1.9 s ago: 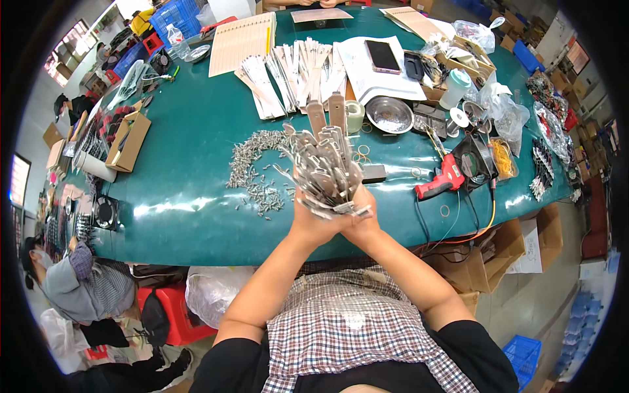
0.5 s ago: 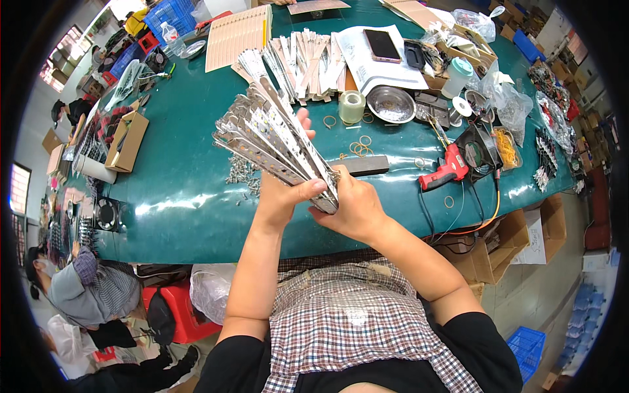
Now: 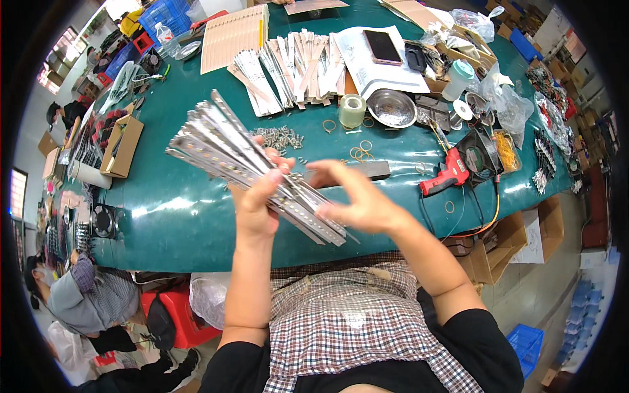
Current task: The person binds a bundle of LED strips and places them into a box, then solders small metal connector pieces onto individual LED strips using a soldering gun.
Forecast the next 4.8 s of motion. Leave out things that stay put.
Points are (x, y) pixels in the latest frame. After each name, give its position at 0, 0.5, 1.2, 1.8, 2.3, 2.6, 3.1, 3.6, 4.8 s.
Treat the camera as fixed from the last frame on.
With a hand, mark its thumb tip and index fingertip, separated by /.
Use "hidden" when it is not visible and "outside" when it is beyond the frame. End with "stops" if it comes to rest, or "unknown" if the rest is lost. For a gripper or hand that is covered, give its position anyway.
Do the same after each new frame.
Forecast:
bundle of white LED strips: (258, 172) (230, 177) (253, 171) (269, 175) (309, 182) (311, 185) (237, 182) (236, 173) (310, 169)
roll of clear wrapping film: (352, 111) (352, 111) (352, 111) (352, 111) (352, 111) (352, 111) (351, 112) (350, 112) (351, 165)
left hand: (277, 174)/(259, 137) (236, 179)/(231, 138) (259, 168)/(257, 141) (325, 207)/(299, 160) (341, 218)/(334, 185) (343, 216)/(337, 190) (255, 195)/(237, 147) (255, 186)/(247, 141) (328, 200)/(339, 150)
right hand: (315, 217)/(312, 167) (312, 121)/(321, 115) (297, 193)/(306, 174) (321, 221)/(327, 202) (335, 227)/(340, 208) (347, 219)/(343, 209) (342, 113)/(333, 94) (346, 102)/(348, 99) (352, 185)/(356, 135)

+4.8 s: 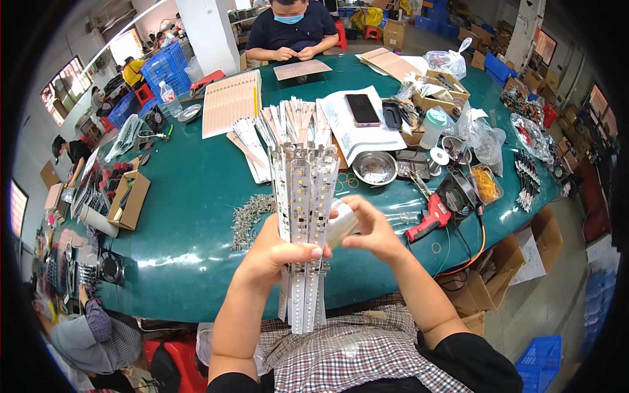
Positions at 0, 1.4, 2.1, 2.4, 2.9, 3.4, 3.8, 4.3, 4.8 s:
bundle of white LED strips: (305, 231) (271, 240) (331, 304) (325, 277) (313, 207) (299, 224) (359, 304) (337, 291) (332, 289)
roll of clear wrapping film: (340, 224) (363, 242) (362, 238) (367, 249) (376, 266) (375, 235) (378, 242) (379, 220) (392, 274)
left hand: (320, 254)/(327, 213) (315, 256)/(322, 238) (333, 331)/(358, 312) (339, 295)/(354, 272) (317, 231)/(309, 209) (329, 224)/(328, 206) (340, 319)/(365, 297) (351, 316)/(381, 291) (360, 275)/(363, 269)
right hand: (341, 241)/(342, 199) (389, 222)/(359, 247) (362, 252)/(360, 235) (377, 231)/(372, 206) (374, 293)/(360, 264) (390, 228)/(364, 232) (405, 264)/(387, 251) (376, 246)/(377, 202) (381, 279)/(376, 261)

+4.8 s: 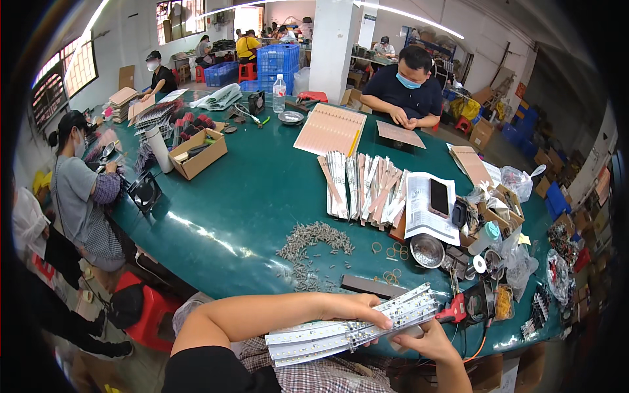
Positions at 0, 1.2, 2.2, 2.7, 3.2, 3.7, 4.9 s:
bundle of white LED strips: (356, 329) (421, 280) (386, 270) (388, 292) (383, 287) (387, 288) (332, 269)
roll of clear wrapping film: (405, 339) hidden (411, 290) (413, 290) (415, 291) hidden (403, 273)
left hand: (389, 326)/(385, 325) (397, 294)/(405, 253) (403, 297)/(391, 254) (386, 313)/(391, 252) (389, 313)/(392, 270) (394, 305)/(387, 276) (361, 298)/(365, 255)
right hand: (397, 339)/(398, 324) (423, 315)/(425, 283) (396, 301)/(412, 295) (401, 303)/(404, 290) (399, 299)/(411, 288) (398, 291)/(403, 276) (406, 256)/(404, 263)

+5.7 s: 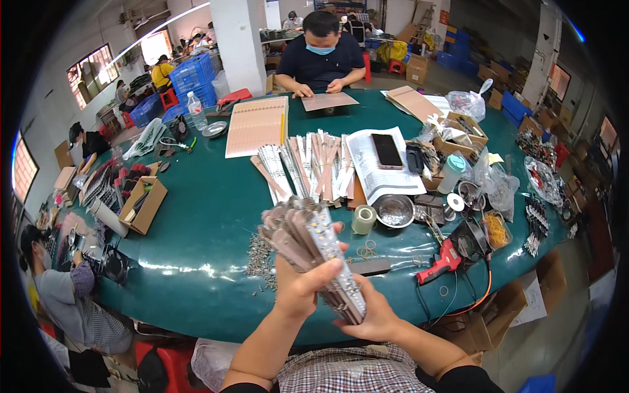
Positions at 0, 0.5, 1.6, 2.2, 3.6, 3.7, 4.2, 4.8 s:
bundle of white LED strips: (313, 257) (433, 273) (471, 325) hidden hidden hidden hidden hidden
bundle of white LED strips: (272, 174) (272, 174) (272, 174) (272, 174) (276, 179) (271, 178) (287, 189) (372, 268)
left hand: (338, 266)/(320, 221) (466, 298)/(450, 237) (423, 299)/(423, 273) outside (285, 191)/(276, 197) (276, 188)/(269, 194) (269, 204)/(276, 197) (309, 255)/(321, 272)
right hand: (333, 331)/(341, 275) (405, 347)/(428, 308) (471, 325)/(480, 321) (490, 275)/(493, 262) (396, 295)/(397, 283) (401, 294)/(403, 283) (382, 278)/(393, 237) (365, 302)/(364, 276)

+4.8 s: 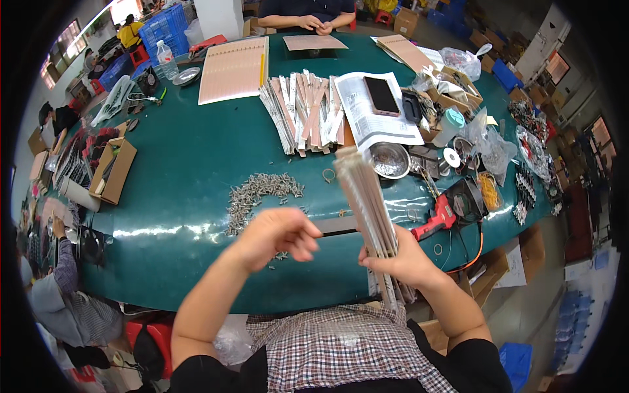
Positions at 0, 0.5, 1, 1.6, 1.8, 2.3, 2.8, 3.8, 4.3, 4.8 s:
bundle of white LED strips: (374, 226) (363, 246) (364, 253) (389, 240) (386, 240) (370, 245) (384, 243) stops
red soldering gun: (441, 215) (441, 215) (441, 215) (441, 215) (441, 215) (441, 215) (441, 215) (513, 249) hidden hidden
pile of small metal connectors: (255, 196) (255, 196) (255, 196) (255, 196) (255, 196) (255, 196) (255, 196) (262, 205) (271, 203) (280, 207)
tan rubber band: hidden (366, 253) (311, 178) (328, 174) stops
left hand: (301, 211)/(315, 230) (350, 256)/(345, 247) (294, 171)/(291, 172) (326, 169)/(323, 157) (319, 180)/(319, 172) (362, 257)/(347, 253) (366, 265)/(349, 241) (266, 229)/(249, 208) (299, 235)/(286, 210) (249, 175)/(246, 161)
right hand: (365, 264)/(361, 234) (357, 279)/(348, 249) (366, 287)/(355, 255) (381, 259)/(380, 234) (377, 255)/(384, 226) (375, 255)/(401, 224) (440, 230)/(442, 229) (489, 274)/(499, 240) unknown

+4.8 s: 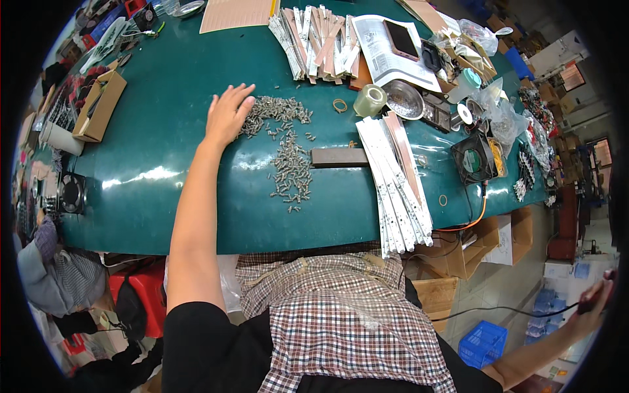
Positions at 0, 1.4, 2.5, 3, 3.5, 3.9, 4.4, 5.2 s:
red soldering gun: hidden (518, 225) (499, 214) (574, 244) (595, 267) (531, 232) (509, 262) (410, 172)
pile of small metal connectors: (280, 138) (279, 159) (295, 153) (298, 153) (293, 165) (289, 149) stops
left hand: (251, 99)/(248, 86) (292, 92)/(293, 90) (291, 128)/(289, 118) (308, 108)/(295, 109) (301, 143)/(309, 132) (262, 235)/(264, 222) (352, 385)/(355, 370) (299, 337)/(262, 284)

